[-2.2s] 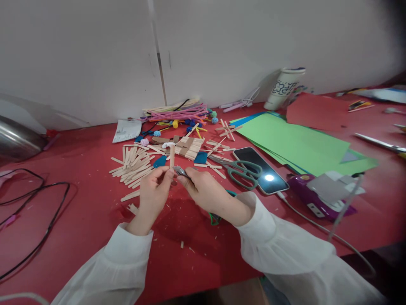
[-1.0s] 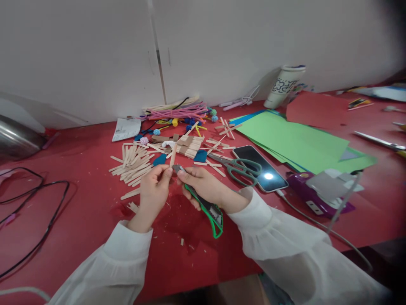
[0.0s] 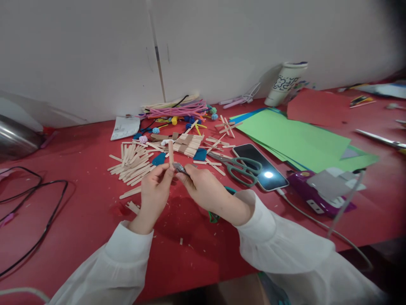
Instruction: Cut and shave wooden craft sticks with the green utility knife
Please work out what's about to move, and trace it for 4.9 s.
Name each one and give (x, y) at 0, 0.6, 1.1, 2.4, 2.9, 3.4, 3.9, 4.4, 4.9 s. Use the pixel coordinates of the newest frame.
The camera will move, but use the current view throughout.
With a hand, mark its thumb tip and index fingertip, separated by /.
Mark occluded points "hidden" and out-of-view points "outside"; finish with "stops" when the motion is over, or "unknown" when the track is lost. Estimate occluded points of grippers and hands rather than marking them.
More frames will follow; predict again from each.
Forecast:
green utility knife: (192, 184) (192, 183) (191, 184) (199, 204) (198, 204) (196, 181) (196, 176) (197, 175) (200, 178)
wooden craft stick: (171, 156) (170, 156) (171, 156) (174, 160) (172, 156) (168, 159) (179, 161) (183, 163) (173, 161)
left hand: (173, 168)/(176, 167) (174, 167)/(175, 167) (173, 167)/(176, 167) (171, 170)/(174, 173) (172, 168)/(176, 171) (173, 167)/(174, 169) (179, 174)/(181, 169) (181, 179)/(184, 173) (177, 169)/(175, 171)
right hand: (178, 174)/(183, 180) (180, 174)/(183, 179) (179, 175)/(183, 180) (177, 176)/(181, 183) (177, 170)/(177, 182) (179, 169)/(189, 176) (181, 169)/(186, 174) (185, 172)/(188, 174) (187, 163)/(193, 170)

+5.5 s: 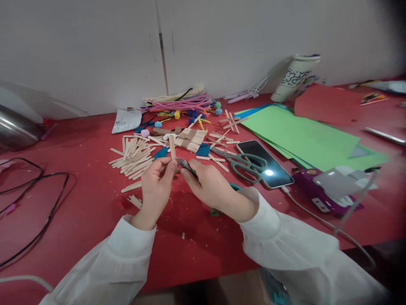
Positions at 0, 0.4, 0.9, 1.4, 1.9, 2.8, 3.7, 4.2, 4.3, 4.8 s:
green utility knife: (196, 179) (196, 178) (195, 179) (195, 180) (198, 182) (195, 181) (195, 181) (198, 200) (198, 202) (198, 176)

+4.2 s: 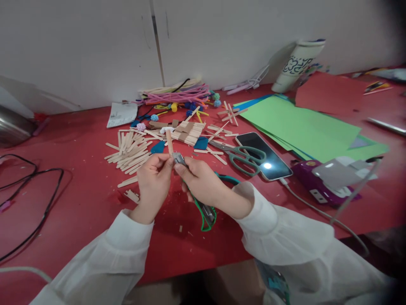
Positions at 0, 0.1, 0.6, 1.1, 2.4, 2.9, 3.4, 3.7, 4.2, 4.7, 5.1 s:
green utility knife: (195, 194) (194, 196) (195, 169) (195, 172) (196, 193) (193, 174) (194, 172) (195, 174) (194, 175) (197, 193) (196, 188)
right hand: (176, 167)/(178, 174) (174, 167)/(177, 174) (177, 163)/(183, 164) (178, 161)/(185, 164) (177, 166)/(179, 173) (184, 167)/(187, 169) (184, 164)/(187, 168) (183, 164)/(187, 171) (184, 166)/(187, 172) (177, 166)/(180, 175) (177, 165)/(183, 173)

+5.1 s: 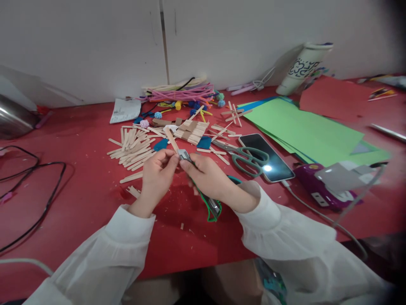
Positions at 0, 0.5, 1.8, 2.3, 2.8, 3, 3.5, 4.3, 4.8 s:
green utility knife: (199, 186) (198, 175) (199, 175) (206, 188) (209, 185) (211, 188) (200, 174) (203, 165) (198, 171)
wooden craft stick: (174, 143) (174, 145) (179, 147) (177, 148) (177, 147) (179, 147) (177, 145) (182, 147) (175, 143)
right hand: (181, 163)/(186, 170) (184, 165)/(187, 172) (186, 165)/(189, 172) (184, 163)/(185, 172) (185, 164)/(188, 173) (184, 164)/(186, 175) (185, 162)/(191, 171) (188, 155)/(193, 160) (186, 163)/(194, 169)

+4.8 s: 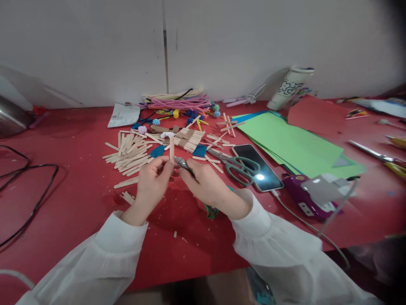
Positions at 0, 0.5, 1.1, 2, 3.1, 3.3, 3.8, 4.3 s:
green utility knife: (193, 179) (194, 179) (199, 193) (203, 195) (195, 183) stops
right hand: (182, 170)/(190, 176) (182, 171)/(186, 178) (179, 170)/(185, 180) (179, 168)/(181, 182) (179, 170)/(185, 179) (180, 169)/(186, 177) stops

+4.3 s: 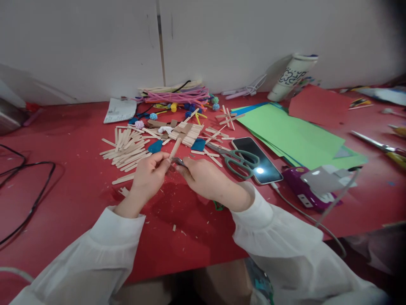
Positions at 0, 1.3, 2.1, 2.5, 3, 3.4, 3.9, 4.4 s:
green utility knife: (193, 177) (196, 190) (189, 172) (190, 172) (191, 174) (191, 174) (197, 188) (198, 189)

